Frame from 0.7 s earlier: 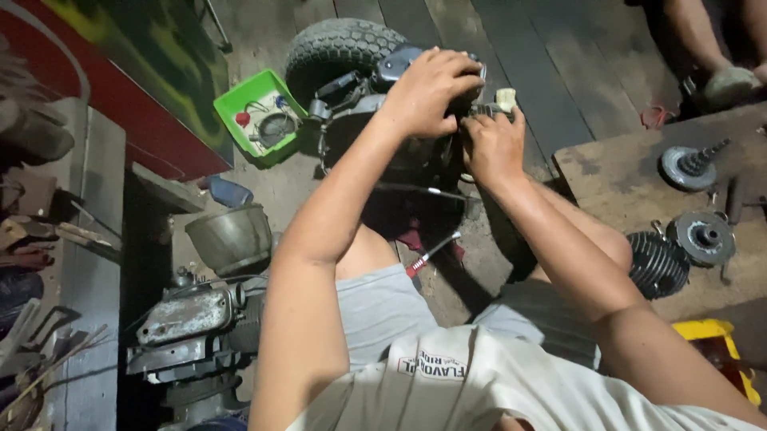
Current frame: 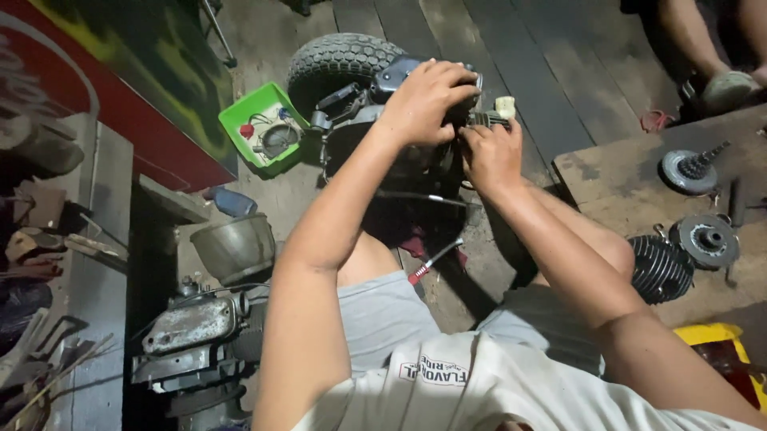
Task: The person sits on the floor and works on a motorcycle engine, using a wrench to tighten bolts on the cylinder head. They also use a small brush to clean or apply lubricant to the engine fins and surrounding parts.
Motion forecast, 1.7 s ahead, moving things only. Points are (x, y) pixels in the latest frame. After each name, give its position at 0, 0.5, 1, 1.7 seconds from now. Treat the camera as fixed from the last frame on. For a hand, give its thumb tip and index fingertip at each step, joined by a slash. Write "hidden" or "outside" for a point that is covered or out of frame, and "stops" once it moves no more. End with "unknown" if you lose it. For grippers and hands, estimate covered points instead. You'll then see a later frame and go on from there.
motorcycle engine with finned cylinder and wheel: (393, 134) (401, 132) (411, 128) (417, 133)
left hand: (449, 123)/(474, 89) (454, 119)/(482, 84) (460, 122)/(488, 86) (495, 153)/(541, 110)
right hand: (463, 148)/(465, 129) (472, 157)/(469, 132) (476, 159)/(475, 136) (531, 156)/(536, 139)

